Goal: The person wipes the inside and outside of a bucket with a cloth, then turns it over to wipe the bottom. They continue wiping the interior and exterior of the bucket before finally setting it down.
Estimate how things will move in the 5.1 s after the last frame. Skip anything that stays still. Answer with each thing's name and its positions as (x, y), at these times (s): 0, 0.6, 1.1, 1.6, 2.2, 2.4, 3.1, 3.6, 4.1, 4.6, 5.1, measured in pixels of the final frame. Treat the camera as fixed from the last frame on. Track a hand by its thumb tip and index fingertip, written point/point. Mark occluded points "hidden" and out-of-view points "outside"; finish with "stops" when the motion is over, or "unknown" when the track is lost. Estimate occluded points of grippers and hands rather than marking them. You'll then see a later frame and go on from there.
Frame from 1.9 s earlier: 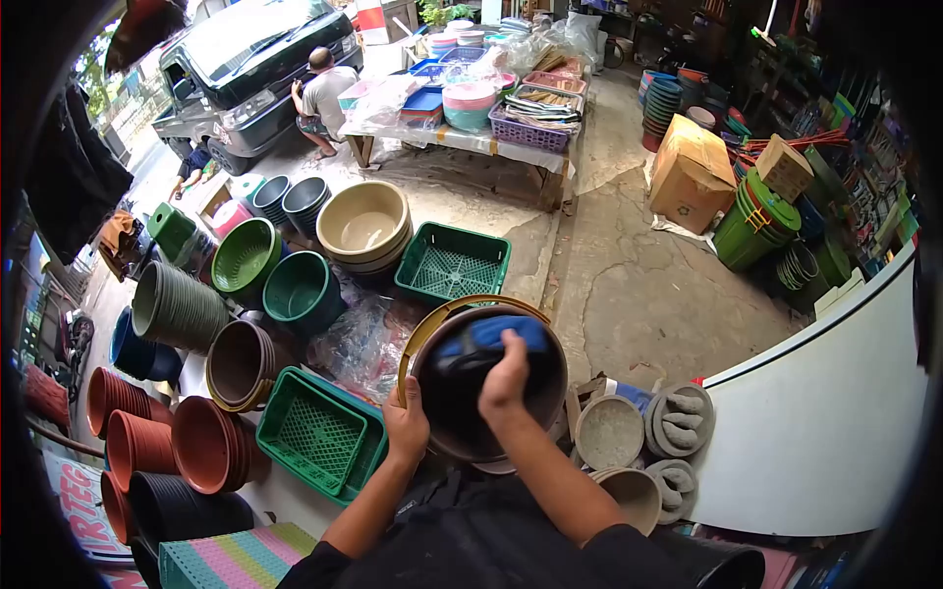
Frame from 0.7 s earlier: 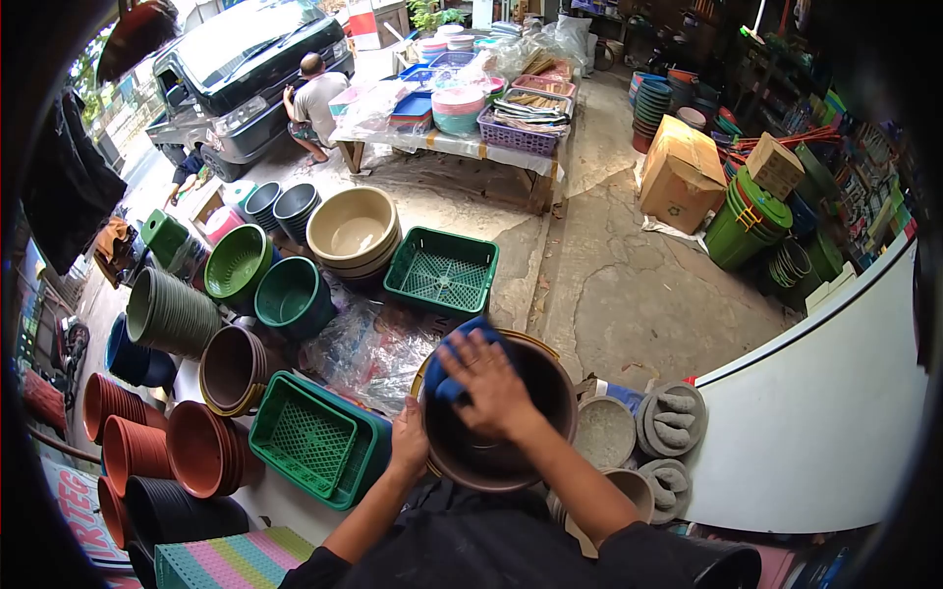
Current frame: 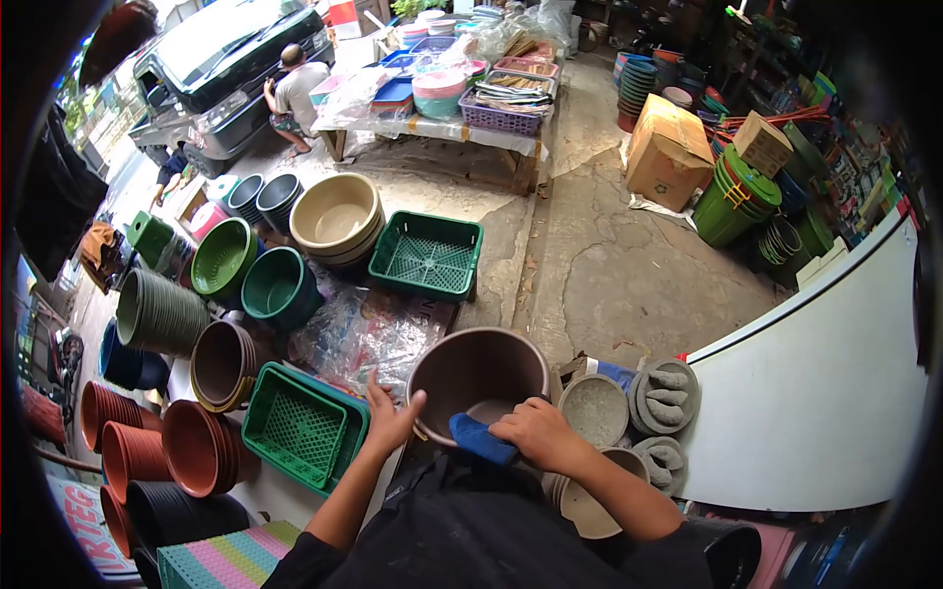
blue cloth: (480, 437) (500, 384) (478, 421) (517, 325) (470, 381) (482, 402) (547, 349) (501, 384) (532, 362) (560, 341) (556, 388)
brown bucket with yellow handle: (479, 389) (473, 404) (497, 399) (511, 414) (479, 352) (467, 336) (513, 414) (487, 367) (508, 363) (512, 401) (496, 364)
left hand: (415, 390)/(396, 379) (461, 410)/(453, 398) (428, 384)/(443, 388) (435, 397)/(448, 413) (394, 360)/(423, 356) (388, 365)/(418, 359) (441, 374)/(455, 388) (413, 356)/(437, 357) (413, 357)/(439, 359) (445, 365)/(460, 371) (410, 361)/(434, 360)
right hand: (512, 438)/(500, 436) (543, 410)/(521, 355) (470, 469)/(445, 422) (506, 344)/(508, 355) (434, 435)/(423, 382) (459, 448)/(451, 403) (543, 339)/(527, 360) (464, 415)/(461, 378) (608, 354)/(578, 336) (567, 337)/(561, 355) (514, 418)/(542, 382)

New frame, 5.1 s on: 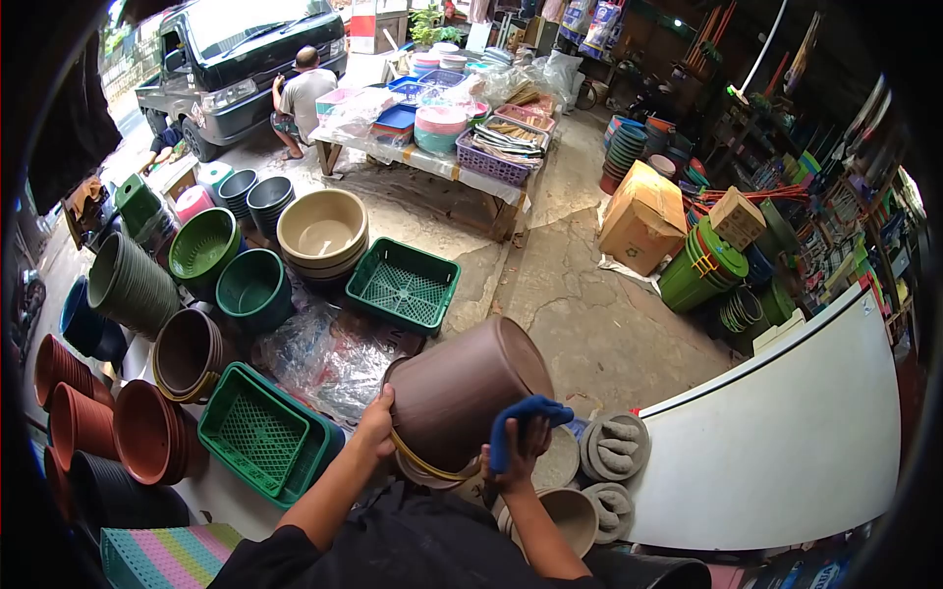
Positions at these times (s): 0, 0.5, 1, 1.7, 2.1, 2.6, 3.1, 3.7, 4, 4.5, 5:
blue cloth: (526, 424) (572, 384) (539, 368) (564, 397) (485, 383) (272, 381) (215, 337) (174, 319) (172, 321) (221, 339) (224, 352)
brown bucket with yellow handle: (467, 398) (472, 419) (447, 414) (430, 392) (345, 360) (222, 367) (179, 344) (142, 336) (142, 338) (181, 349) (184, 354)
left hand: (387, 385)/(409, 387) (390, 396)/(416, 401) (372, 391)/(397, 392) (342, 384)/(370, 383) (350, 396)/(338, 383) (274, 415)/(264, 393) (169, 419)/(160, 430) (126, 382)/(127, 381) (129, 379)/(127, 379) (168, 386)/(167, 388) (180, 393)/(175, 404)
right hand: (484, 448)/(514, 417) (565, 395)/(568, 370) (501, 392)/(524, 348) (592, 400)/(572, 388) (516, 363)/(515, 347) (245, 366)/(250, 319) (193, 322)/(198, 293) (156, 304)/(159, 294) (156, 308)/(156, 299) (204, 326)/(208, 319) (205, 342)/(206, 321)

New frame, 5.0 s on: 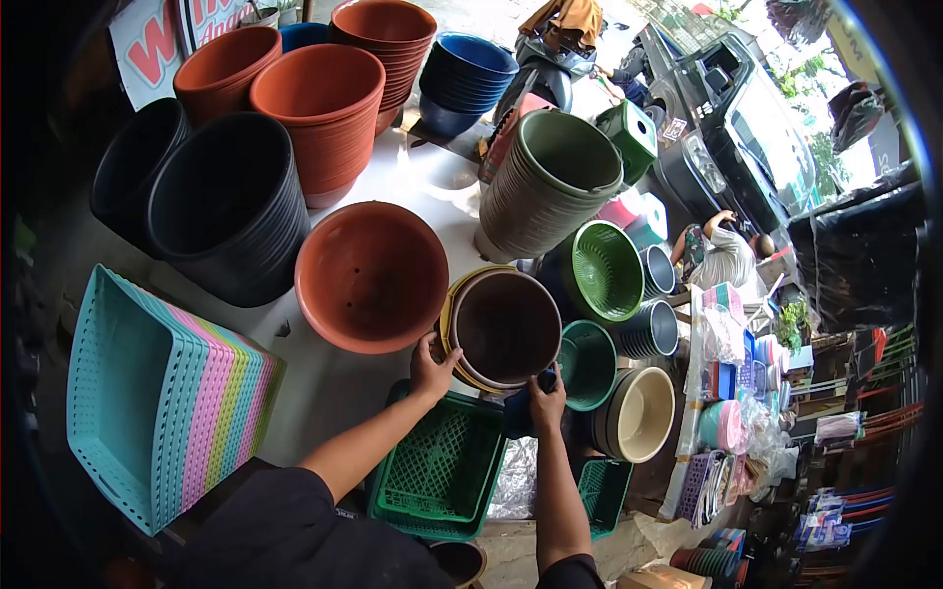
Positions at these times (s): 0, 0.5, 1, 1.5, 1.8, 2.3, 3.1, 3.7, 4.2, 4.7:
blue cloth: (526, 408) (524, 413) (494, 543) outside (425, 588) (416, 575) (418, 582) outside outside hidden
brown bucket with yellow handle: (458, 562) (458, 562) (458, 562) (458, 562) (458, 562) (450, 565) (454, 569) outside outside outside
left hand: (458, 351)/(436, 335) (456, 349)/(437, 337) (479, 482)/(480, 467) (475, 583)/(484, 576) (435, 568)/(446, 556) (439, 538)/(451, 529) (445, 543)/(449, 535) (495, 585)/(503, 581) outside outside
right hand: (533, 378)/(553, 363) (538, 393)/(552, 389) (503, 551)/(508, 542) outside outside (418, 581)/(412, 576) (420, 587)/(417, 582) outside outside (499, 577)/(496, 570)

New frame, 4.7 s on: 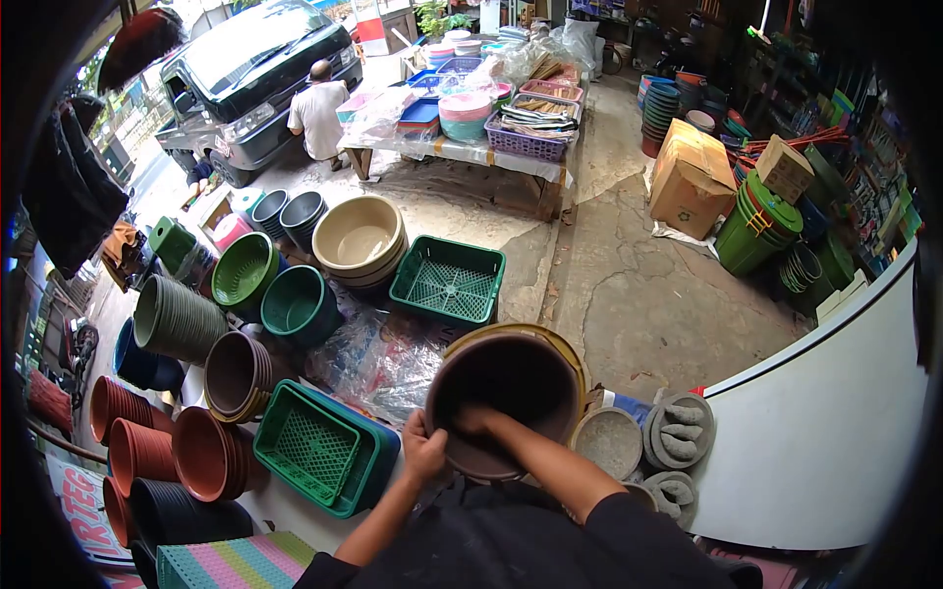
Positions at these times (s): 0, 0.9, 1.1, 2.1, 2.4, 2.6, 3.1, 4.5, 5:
blue cloth: hidden hidden hidden hidden (496, 405) (477, 430) (511, 366) (544, 376) (569, 376)
brown bucket with yellow handle: (504, 401) (490, 402) (499, 402) (491, 403) (465, 397) (469, 396) (488, 410) (506, 424) (518, 415)
left hand: (443, 429)/(438, 424) (429, 414)/(426, 413) (440, 420)/(435, 419) (433, 413)/(436, 414) (408, 402)/(408, 410) (414, 400)/(408, 418) (421, 411)/(434, 427) (451, 410)/(433, 395) (515, 465)/(526, 449)
right hand: (452, 418)/(453, 416) (467, 426)/(468, 425) (455, 376)/(444, 377) (526, 382)/(529, 378) (505, 416)/(512, 402) (454, 452)/(469, 431) (539, 354)/(513, 349) (558, 401)/(552, 377) (579, 380)/(579, 367)

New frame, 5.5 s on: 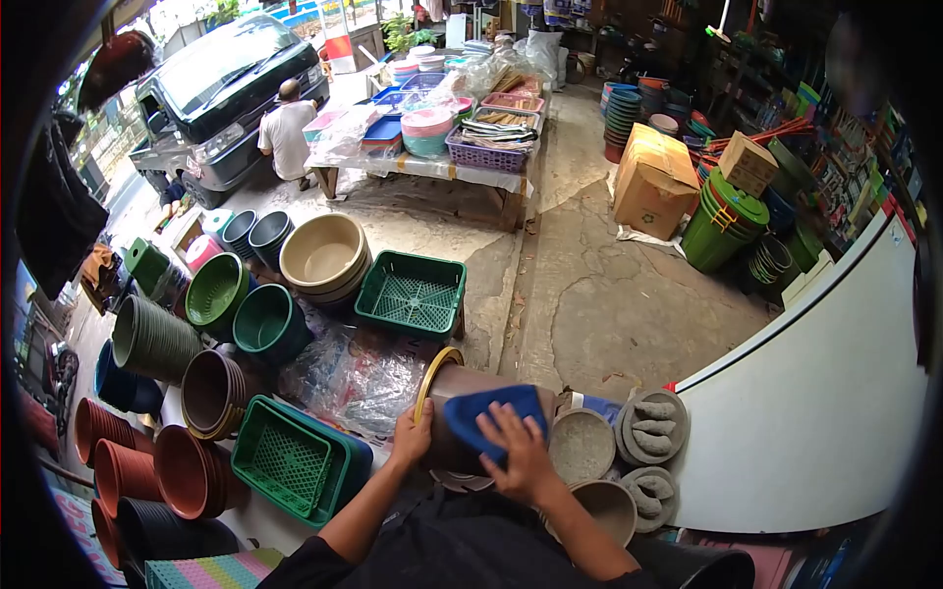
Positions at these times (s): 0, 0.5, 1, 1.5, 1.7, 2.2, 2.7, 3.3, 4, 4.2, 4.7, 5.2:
blue cloth: (494, 418) (463, 422) (477, 364) (455, 427) (510, 410) (529, 370) (493, 415) (582, 383) (535, 413) (553, 402) (460, 433) (483, 415)
brown bucket with yellow handle: (486, 417) (491, 419) (481, 432) (467, 371) (464, 361) (508, 439) (479, 395) (489, 417) (464, 408) (465, 416) (451, 405) (372, 391)
left hand: (429, 402)/(436, 418) (423, 409)/(433, 423) (421, 420)/(431, 432) (380, 388)/(411, 382) (385, 391)/(417, 377) (439, 409)/(447, 420) (402, 398)/(418, 396) (401, 412)/(425, 412) (391, 411)/(408, 408) (389, 417)/(410, 414) (369, 421)/(387, 413) (327, 414)/(337, 401)
right hand: (486, 459)/(492, 416) (455, 454)/(441, 400) (470, 378)/(475, 359) (435, 454)/(435, 416) (488, 427)/(521, 390) (530, 364)/(520, 379) (465, 450)/(461, 408) (583, 370)/(557, 373) (524, 435)/(536, 388) (548, 417)/(548, 384) (474, 461)/(455, 412) (508, 405)/(481, 399)

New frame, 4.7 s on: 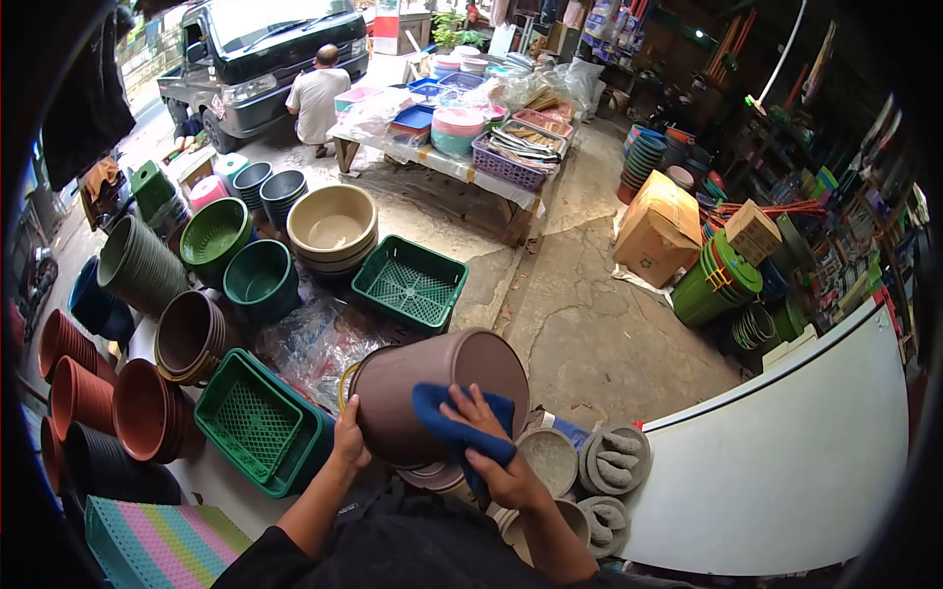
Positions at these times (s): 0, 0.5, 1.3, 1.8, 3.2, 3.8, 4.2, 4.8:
blue cloth: (464, 423) (483, 410) (288, 365) (237, 361) (185, 299) (222, 316) (218, 320) (226, 328)
brown bucket with yellow handle: (439, 398) (378, 366) (227, 373) (183, 347) (153, 320) (182, 333) stops
left hand: (355, 398)/(374, 393) (323, 381)/(332, 370) (276, 436)/(261, 428) (174, 427)/(168, 422) (142, 357)/(141, 358) (170, 369)/(172, 376) (177, 374)/(175, 383) (184, 378)/(184, 389)
right hand: (473, 452)/(461, 401) (511, 405)/(483, 395) (260, 350)/(267, 327) (223, 351)/(230, 336) (176, 301)/(179, 297) (209, 311)/(212, 299) (205, 316)/(207, 299) (215, 315)/(223, 314)

